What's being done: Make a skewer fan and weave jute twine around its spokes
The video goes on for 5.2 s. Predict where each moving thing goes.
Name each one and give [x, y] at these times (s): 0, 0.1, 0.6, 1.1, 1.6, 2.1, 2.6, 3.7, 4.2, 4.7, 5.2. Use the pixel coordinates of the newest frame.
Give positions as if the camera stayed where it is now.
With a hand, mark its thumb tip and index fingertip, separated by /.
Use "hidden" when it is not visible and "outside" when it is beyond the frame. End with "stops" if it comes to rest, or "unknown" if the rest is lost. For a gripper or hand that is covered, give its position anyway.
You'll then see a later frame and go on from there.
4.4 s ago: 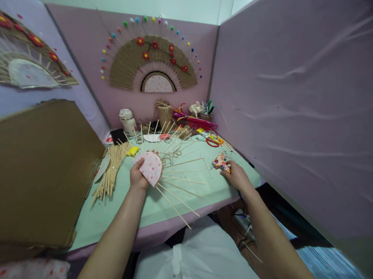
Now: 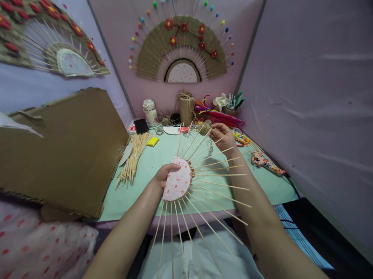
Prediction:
jute twine strand: [210, 139] [212, 140] [213, 137] [213, 137] [210, 135] [195, 142] [181, 149] [186, 153] [185, 152] [200, 133] [195, 127]
left hand: [180, 168]/[189, 166] [180, 168]/[189, 167] [180, 168]/[189, 166] [179, 168]/[188, 166] [179, 169]/[188, 166] [176, 171]/[184, 171] [175, 168]/[184, 167] [177, 159]/[182, 162] [177, 160]/[184, 163] [178, 161]/[184, 161] [179, 163]/[187, 167]

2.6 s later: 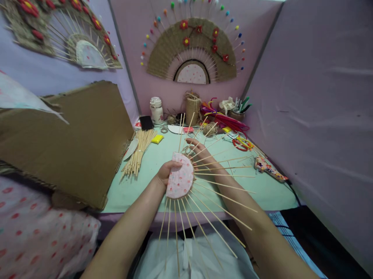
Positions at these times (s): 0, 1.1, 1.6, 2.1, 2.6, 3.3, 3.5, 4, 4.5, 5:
jute twine strand: [188, 148] [193, 152] [192, 152] [207, 134] [203, 128] [192, 151] [191, 150] [187, 151] [190, 154] [190, 153]
left hand: [181, 166]/[190, 166] [182, 158]/[188, 161] [183, 159]/[189, 162] [184, 159]/[189, 160] [185, 161]/[192, 166] [183, 161]/[186, 162] [183, 159]/[185, 161] [184, 158]/[186, 162] [186, 161]/[188, 164] [186, 161]/[187, 163]
right hand: [188, 147]/[184, 142] [189, 152]/[190, 151] [189, 150]/[191, 150] [208, 125]/[207, 124] [200, 120]/[201, 117] [165, 156]/[168, 155] [171, 150]/[172, 149] [187, 151]/[185, 146] [184, 151]/[185, 152] [188, 150]/[189, 151]

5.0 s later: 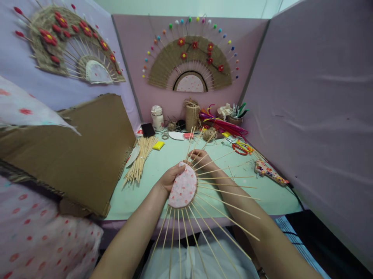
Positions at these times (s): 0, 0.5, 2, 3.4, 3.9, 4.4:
skewer fan with pink floral half-circle base: [184, 186] [184, 186] [186, 188] [187, 181] [180, 162] [184, 170]
jute twine strand: [191, 158] [193, 157] [202, 137] [194, 153] [204, 152] [203, 155]
left hand: [186, 166]/[188, 168] [186, 167]/[188, 166] [187, 167]/[190, 167] [187, 161]/[184, 157] [178, 144]/[175, 142] [181, 153]/[179, 152]
right hand: [188, 155]/[189, 156] [194, 153]/[193, 153] [199, 129]/[198, 128] [188, 152]/[188, 153] [201, 148]/[202, 149] [207, 149]/[208, 150]

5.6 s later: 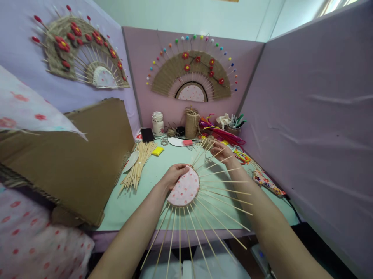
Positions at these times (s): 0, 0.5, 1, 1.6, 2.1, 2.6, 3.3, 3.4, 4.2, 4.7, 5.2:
skewer fan with pink floral half-circle base: [185, 187] [187, 188] [177, 175] [176, 175] [178, 179] [178, 177] [177, 178] [176, 179] [178, 180] [180, 182] [182, 185]
jute twine strand: [208, 150] [212, 150] [207, 165] [208, 166] [208, 166] [209, 167] [209, 167] [209, 165] [211, 164] [216, 156] [220, 145]
left hand: [191, 168]/[190, 167] [193, 170]/[192, 169] [175, 156]/[173, 154] [175, 158]/[175, 152] [177, 161]/[177, 155] [177, 159]/[176, 155] [175, 160]/[179, 157] [175, 159]/[179, 157] [178, 161]/[182, 159] [183, 163]/[184, 157] [187, 165]/[187, 160]
right hand: [213, 142]/[215, 141] [217, 141]/[218, 139] [209, 167]/[209, 165] [211, 166]/[212, 167] [209, 167]/[210, 167] [209, 166]/[209, 166] [210, 167]/[210, 167] [212, 167]/[213, 166] [216, 164]/[219, 164] [224, 147]/[226, 148] [229, 138]/[229, 133]

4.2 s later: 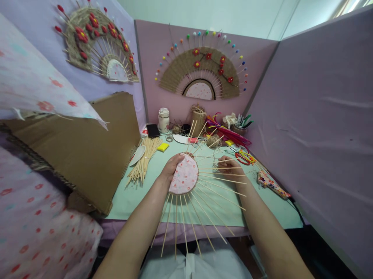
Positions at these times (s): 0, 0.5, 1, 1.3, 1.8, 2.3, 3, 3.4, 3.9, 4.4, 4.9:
skewer fan with pink floral half-circle base: [185, 175] [187, 177] [188, 180] [184, 174] [180, 168] [184, 171] [185, 172] stops
jute twine strand: [217, 162] [222, 154] [228, 143] [223, 156] [211, 164] [216, 162] [218, 166] [218, 166] [218, 165] [218, 166] [201, 162]
left hand: [186, 156]/[189, 155] [190, 159]/[191, 153] [194, 161]/[194, 156] [186, 155]/[185, 150] [176, 150]/[178, 147] [181, 153]/[181, 149] [184, 155]/[185, 156] [189, 157]/[189, 157] [189, 158]/[190, 158] [188, 157]/[188, 154] [188, 157]/[187, 153]
right hand: [222, 162]/[225, 162] [231, 146]/[233, 146] [238, 137]/[237, 132] [230, 153]/[228, 149] [208, 176]/[202, 175] [192, 162]/[192, 150] [194, 162]/[193, 160] [193, 162]/[195, 160] [195, 162]/[195, 162] [195, 162]/[196, 162] [198, 162]/[200, 162]

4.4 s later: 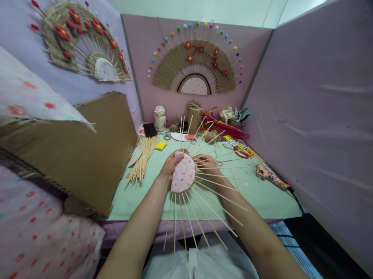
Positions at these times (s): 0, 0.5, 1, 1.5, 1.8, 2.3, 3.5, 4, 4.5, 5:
jute twine strand: [216, 161] [199, 159] [200, 159] [211, 158] [219, 154] [227, 149] [217, 161] stops
left hand: [185, 155]/[185, 151] [185, 155]/[184, 151] [185, 155]/[185, 151] [186, 156]/[186, 152] [188, 157]/[188, 154] [190, 159]/[190, 156] [178, 151]/[177, 147] stops
right hand: [193, 159]/[194, 159] [196, 159]/[198, 159] [198, 159]/[200, 158] [215, 148]/[216, 151] [220, 141]/[223, 145] [230, 139]/[229, 142] [201, 176]/[198, 174] [193, 162]/[192, 160] [190, 164]/[190, 161] [189, 162]/[189, 155]

